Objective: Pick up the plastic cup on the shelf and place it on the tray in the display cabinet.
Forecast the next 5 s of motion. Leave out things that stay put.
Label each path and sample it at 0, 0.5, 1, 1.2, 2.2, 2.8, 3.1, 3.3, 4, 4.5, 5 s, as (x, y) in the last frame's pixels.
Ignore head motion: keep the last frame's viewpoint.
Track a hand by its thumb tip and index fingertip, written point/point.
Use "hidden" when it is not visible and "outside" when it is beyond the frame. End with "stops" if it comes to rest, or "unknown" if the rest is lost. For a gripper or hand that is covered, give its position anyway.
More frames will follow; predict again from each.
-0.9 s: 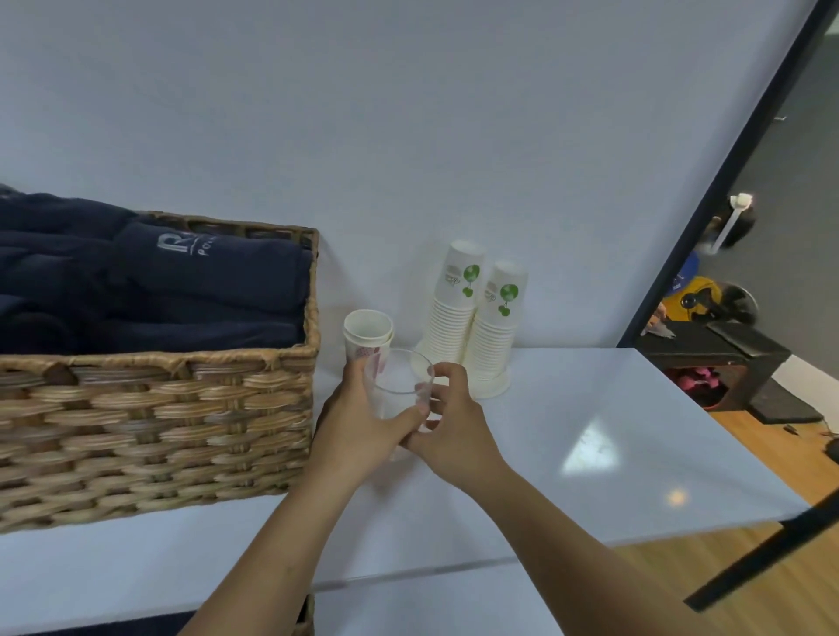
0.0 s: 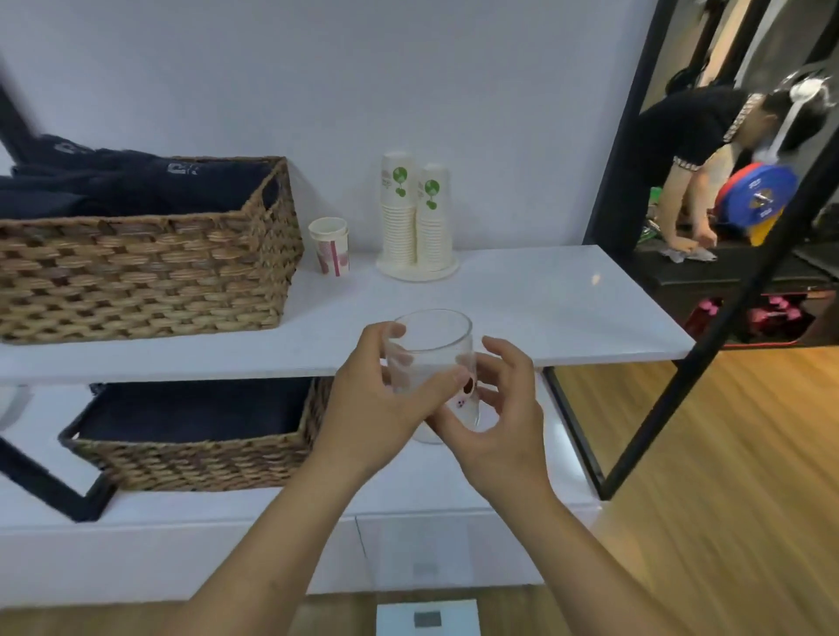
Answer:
clear plastic cup: (433, 372) (113, 513) hidden hidden outside outside outside outside outside outside outside
left hand: (462, 375)/(415, 331) (51, 482)/(150, 488) unknown
right hand: (417, 408)/(474, 342) (95, 617)/(158, 458) unknown

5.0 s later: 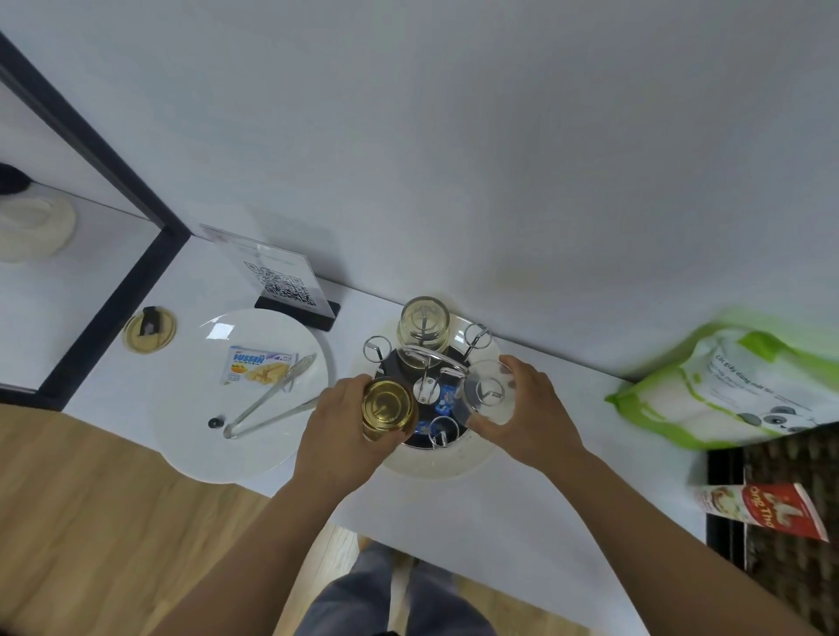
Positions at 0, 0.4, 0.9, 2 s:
left hand: (408, 433)/(376, 382) (404, 401)/(367, 343) (410, 433)/(385, 375) (436, 400)/(425, 326)
right hand: (466, 420)/(501, 356) (473, 323)/(490, 277) (420, 346)/(435, 300) (485, 405)/(502, 366)

